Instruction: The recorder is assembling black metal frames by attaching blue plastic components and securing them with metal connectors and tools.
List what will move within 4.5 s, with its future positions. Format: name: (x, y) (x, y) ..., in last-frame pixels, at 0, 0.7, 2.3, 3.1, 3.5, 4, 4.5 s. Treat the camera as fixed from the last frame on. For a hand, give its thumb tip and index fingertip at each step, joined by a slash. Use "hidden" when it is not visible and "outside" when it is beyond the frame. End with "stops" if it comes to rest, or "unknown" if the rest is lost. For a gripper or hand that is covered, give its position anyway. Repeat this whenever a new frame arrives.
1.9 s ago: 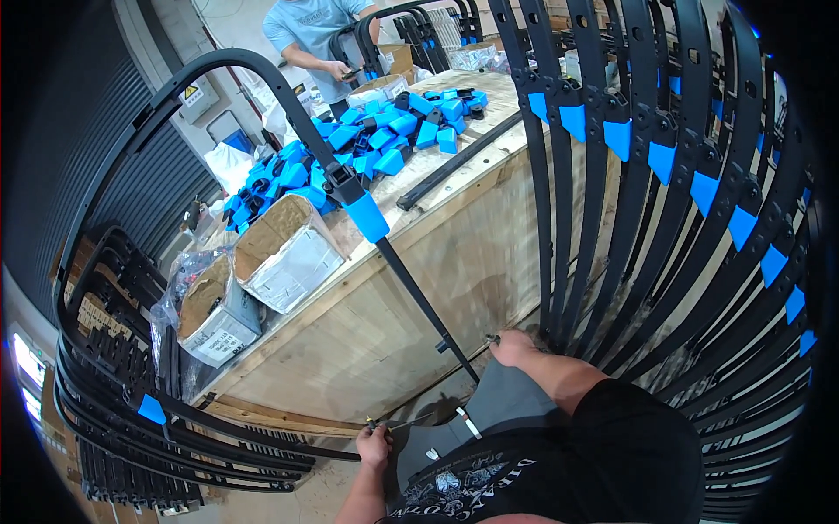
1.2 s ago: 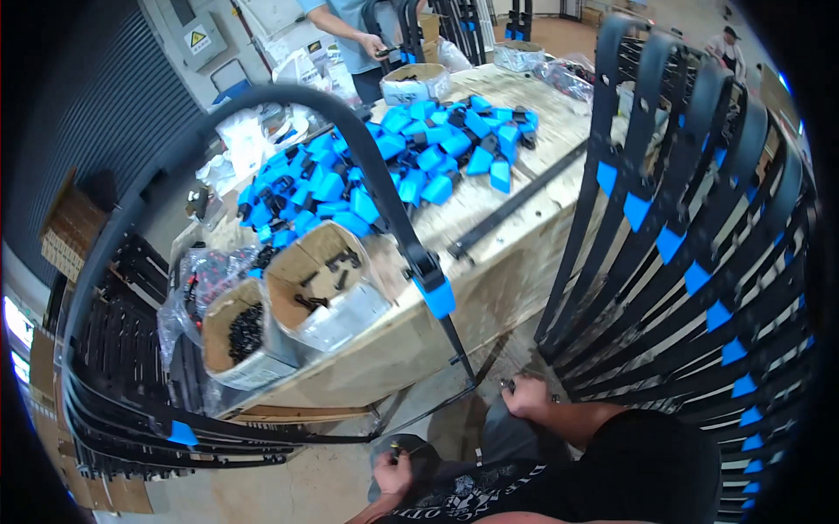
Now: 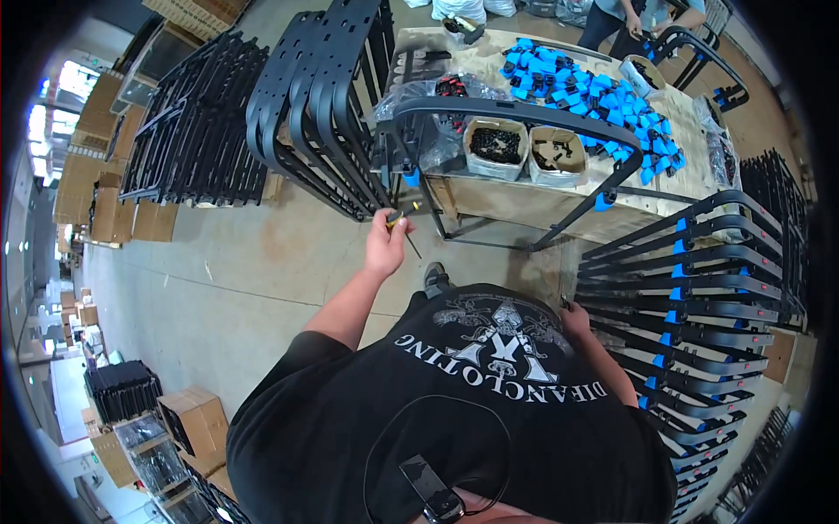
yellow and black T-handle hex key: (399, 219) (385, 172) (388, 169) (389, 169) (389, 168) (391, 169) (384, 171)
silver ratchet wrench: (566, 303) (522, 295) (517, 283) (431, 187) (413, 213) (426, 180) (411, 210)
left hand: (403, 221)/(397, 216) (392, 164)/(387, 164) (399, 165)/(396, 160) (394, 165)/(396, 166) (394, 164)/(395, 165) (407, 164)/(400, 166) (399, 168)/(393, 170)
right hand: (560, 309)/(563, 307) (515, 302)/(524, 304) (510, 291)/(518, 296) (426, 197)/(432, 194) (410, 199)/(415, 200) (423, 191)/(430, 191) (405, 189)/(403, 198)

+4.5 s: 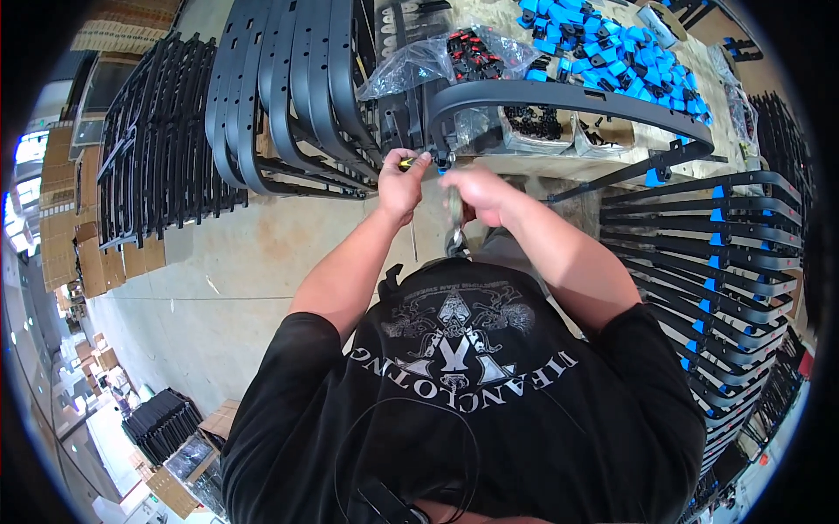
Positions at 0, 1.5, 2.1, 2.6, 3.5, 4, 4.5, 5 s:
yellow and black T-handle hex key: (408, 164) (405, 163) (403, 166) (410, 160) (408, 167) (411, 166) (391, 169) (604, 189)
silver ratchet wrench: (454, 210) (452, 209) (448, 214) (458, 172) (458, 192) (458, 193) (554, 214) (599, 230)
left hand: (427, 157)/(419, 160) (425, 155)/(417, 160) (416, 157)/(409, 161) (427, 155)/(419, 160) (431, 198)/(406, 179) (433, 187)/(425, 193) (409, 169)/(406, 172) (602, 205)/(601, 199)
right hand: (443, 185)/(440, 195) (442, 193)/(440, 205) (437, 200)/(440, 208) (451, 194)/(466, 185) (451, 210)/(466, 200) (448, 205)/(456, 204) (542, 215)/(541, 212) (603, 194)/(580, 183)

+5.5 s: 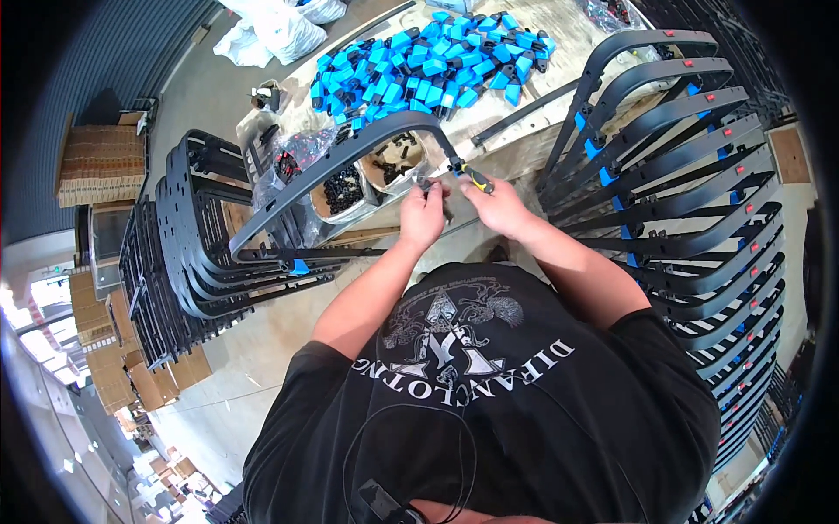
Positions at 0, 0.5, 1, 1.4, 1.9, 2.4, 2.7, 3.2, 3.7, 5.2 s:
yellow and black T-handle hex key: (477, 181) (503, 144) (498, 149) (499, 161) (493, 162) (492, 150) (489, 147) (491, 149) stops
silver ratchet wrench: (427, 190) (450, 211) (450, 202) (462, 210) (467, 211) (470, 221) (463, 196) (456, 186) (471, 207) (463, 189)
left hand: (439, 186)/(439, 179) (458, 187)/(442, 174) (456, 180)/(458, 180) (468, 196)/(459, 177) (473, 194)/(474, 198) (466, 199)/(462, 201) (468, 198)/(464, 203) (460, 172)/(463, 180) (479, 203)/(480, 203) (475, 201)/(462, 196)
right hand: (460, 189)/(459, 184) (490, 146)/(490, 145) (491, 147)/(487, 143) (489, 148)/(490, 161) (488, 147)/(484, 155) (478, 156)/(494, 151) (478, 152)/(495, 142) (478, 153)/(493, 152) (480, 152)/(495, 151) (491, 200)/(499, 194)

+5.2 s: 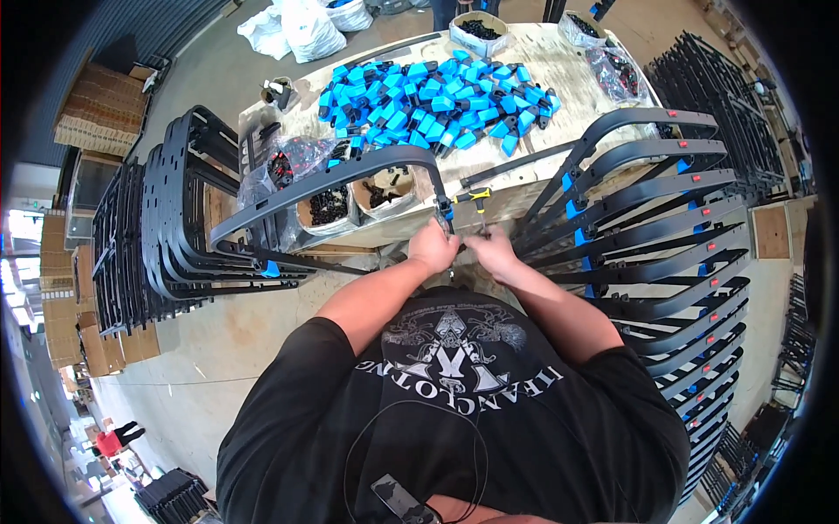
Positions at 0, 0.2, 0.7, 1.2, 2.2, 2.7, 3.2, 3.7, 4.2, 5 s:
black U-shaped metal frame with blue fittings: (315, 183) (315, 183) (315, 183) (315, 183) (329, 192) (334, 199) (328, 198) (322, 205) (330, 207) (350, 203)
yellow and black T-handle hex key: (480, 199) (481, 200) (474, 195) (474, 237) (409, 191) (374, 168) stops
silver ratchet wrench: (443, 225) (447, 231) (351, 228) (371, 200) hidden hidden hidden hidden hidden hidden
left hand: (452, 239)/(440, 232) (454, 236)/(444, 231) (366, 234)/(363, 233) (377, 205)/(379, 203) (287, 261)/(277, 255) (284, 258)/(275, 256) (280, 262)/(281, 265) (285, 274)/(283, 279) (290, 263)/(277, 253) (290, 263)/(286, 251)
right hand: (468, 241)/(476, 237) (472, 243)/(477, 240) (462, 204)/(485, 181) (473, 242)/(494, 221) (451, 215)/(477, 211) (447, 205)/(470, 197) (440, 214)/(450, 217) (438, 210)/(452, 223) (440, 218)/(451, 222) (447, 214)/(458, 200)

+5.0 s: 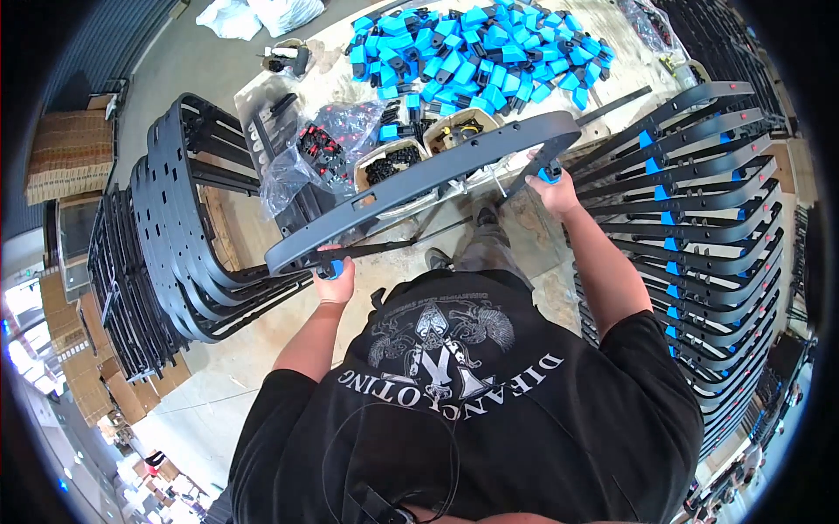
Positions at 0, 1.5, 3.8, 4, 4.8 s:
black U-shaped metal frame with blue fittings: (419, 177) (412, 190) (403, 182) (410, 176) (426, 208)
small red and black plastic clip: hidden hidden (371, 196) (373, 195) (398, 243)
left hand: (348, 260)/(339, 247) (309, 167)/(315, 158) (373, 223)/(359, 182) (375, 222)/(362, 182) (341, 272)/(321, 265)
right hand: (528, 175)/(535, 158) (370, 116)/(375, 108) (365, 116)/(373, 103) (366, 115)/(374, 105) (371, 159)/(380, 148)

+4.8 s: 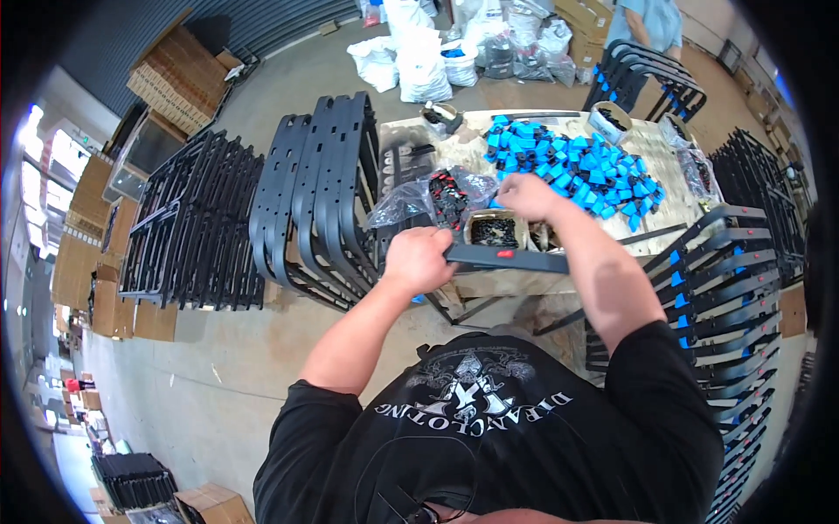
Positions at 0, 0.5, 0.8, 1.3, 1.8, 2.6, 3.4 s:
black U-shaped metal frame with blue fittings: (511, 259) (508, 341) (559, 381) (549, 467) outside outside outside
small red and black plastic clip: (505, 254) (486, 330) (566, 408) (562, 506) outside hidden hidden
left hand: (453, 262)/(442, 250) (449, 319)/(447, 310) (520, 397)/(524, 391) (534, 441)/(525, 446) outside outside outside
right hand: (497, 202)/(502, 200) (629, 347)/(633, 342) (655, 427)/(641, 429) outside unknown

